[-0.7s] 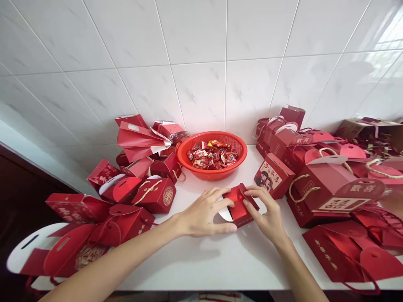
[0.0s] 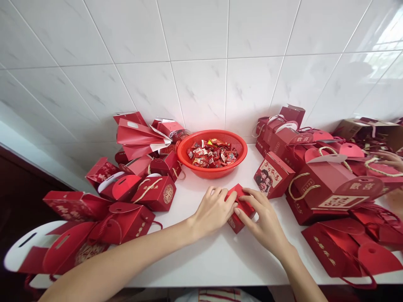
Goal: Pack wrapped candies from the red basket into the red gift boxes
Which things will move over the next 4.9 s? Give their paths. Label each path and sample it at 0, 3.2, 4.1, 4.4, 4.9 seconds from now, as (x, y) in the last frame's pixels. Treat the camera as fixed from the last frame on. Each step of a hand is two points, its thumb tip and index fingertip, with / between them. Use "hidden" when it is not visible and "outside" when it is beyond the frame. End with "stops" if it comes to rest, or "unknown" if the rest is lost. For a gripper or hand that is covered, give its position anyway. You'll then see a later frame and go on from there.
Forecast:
red gift box with rounded top flaps: (238, 209) (324, 121) stops
small red gift box with tan rope handles: (156, 194) (155, 194) (186, 196) (198, 200) (197, 207)
left hand: (235, 203)/(233, 197) (158, 177)/(159, 172) (179, 212)/(191, 181) (188, 214)/(202, 197) (183, 197)/(190, 202)

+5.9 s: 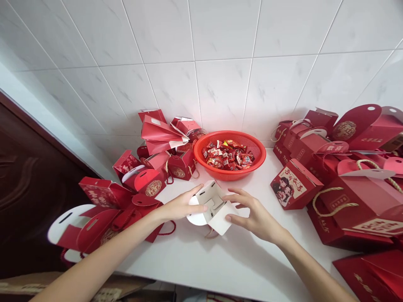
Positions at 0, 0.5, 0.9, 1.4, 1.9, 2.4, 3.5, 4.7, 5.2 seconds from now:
small red gift box with tan rope handles: (212, 209) (221, 204) (220, 200) stops
left hand: (208, 207)/(210, 183) (214, 205)/(213, 178) (213, 193)/(211, 174) (201, 182)/(204, 175) (200, 186)/(204, 181) (200, 185)/(205, 183) (201, 184)/(205, 183) (221, 165)/(218, 161) (222, 173)/(223, 164)
right hand: (225, 217)/(222, 203) (230, 218)/(236, 189) (242, 173)/(242, 165) (231, 170)/(231, 163) (233, 174)/(226, 171) (232, 176)/(227, 172) (232, 171)/(224, 168) (234, 149)/(234, 146) (237, 146)/(236, 145)

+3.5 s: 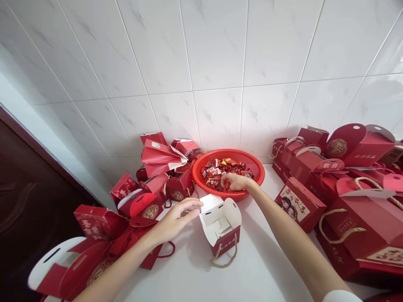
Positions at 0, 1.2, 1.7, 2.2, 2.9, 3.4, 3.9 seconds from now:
left hand: (200, 209)/(205, 208) (221, 186)/(218, 181) (222, 194)/(223, 183) (231, 192)/(226, 191) (233, 187)/(230, 185) (235, 167)/(233, 170) (225, 170)/(224, 173)
right hand: (232, 192)/(224, 189) (233, 169)/(233, 166) (235, 166)/(235, 164) (234, 168)/(233, 165) (238, 162)/(237, 160) (238, 162)/(237, 159) (237, 166)/(237, 160)

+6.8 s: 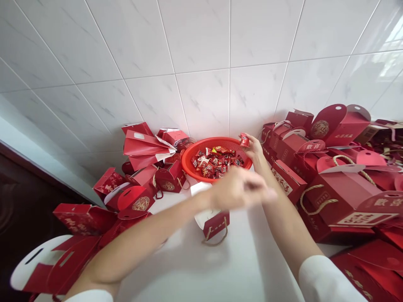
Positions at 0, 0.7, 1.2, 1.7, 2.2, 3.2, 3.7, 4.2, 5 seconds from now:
handful of red wrapped candies: hidden (235, 149) (236, 148) (235, 149) (234, 149) (224, 152) (227, 153) (226, 153) (235, 149)
left hand: (270, 198)/(259, 204) (213, 182)/(214, 182) (219, 176)/(219, 176) (220, 158)/(216, 165) (218, 154)/(212, 161) (223, 156)/(221, 149) (223, 153)/(221, 156) (224, 154)/(222, 154) (221, 180)/(220, 177)

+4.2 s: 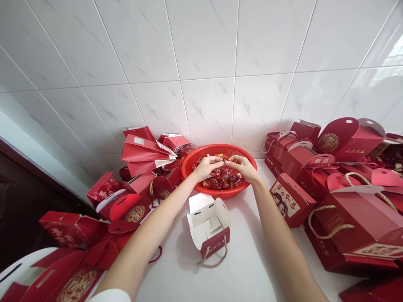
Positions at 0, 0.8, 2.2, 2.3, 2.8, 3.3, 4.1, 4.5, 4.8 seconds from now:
handful of red wrapped candies: (229, 163) (238, 159) (238, 157) (238, 156) (238, 157) (244, 156) (248, 153) (231, 161) (223, 175)
left hand: (226, 164)/(224, 163) (221, 191)/(220, 187) (227, 159)/(224, 160) (226, 159)/(223, 160) (224, 166)/(220, 167) (226, 174)/(221, 172) (230, 166)/(225, 168) (218, 170)/(214, 172) (211, 200)/(205, 200)
right hand: (223, 163)/(229, 165) (234, 155)/(241, 158) (235, 153)/(238, 148) (235, 154)/(237, 148) (230, 159)/(232, 158) (236, 155)/(240, 156) (240, 149)/(243, 151) (221, 166)/(221, 157) (216, 189)/(214, 180)

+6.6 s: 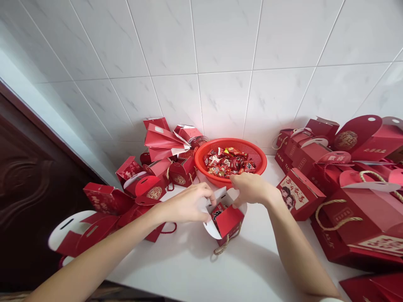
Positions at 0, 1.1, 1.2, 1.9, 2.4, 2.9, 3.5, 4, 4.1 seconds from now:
small red gift box with tan rope handles: (225, 220) (218, 214) (218, 214) (220, 212) (243, 199) (247, 190) (372, 102) (367, 142) (367, 141)
left hand: (211, 221)/(213, 210) (219, 210)/(212, 205) (218, 210)/(211, 205) (224, 199)/(219, 193) (253, 161)/(255, 160) (247, 180)/(241, 156) (229, 191)/(230, 181) (207, 201)/(211, 197) (205, 202)/(208, 198)
right hand: (235, 206)/(234, 191) (237, 206)/(237, 208) (235, 211)/(236, 212) (230, 187)/(229, 184) (234, 184)/(242, 185) (244, 154)/(248, 158) outside (371, 111)/(367, 110) (367, 110)/(365, 110)

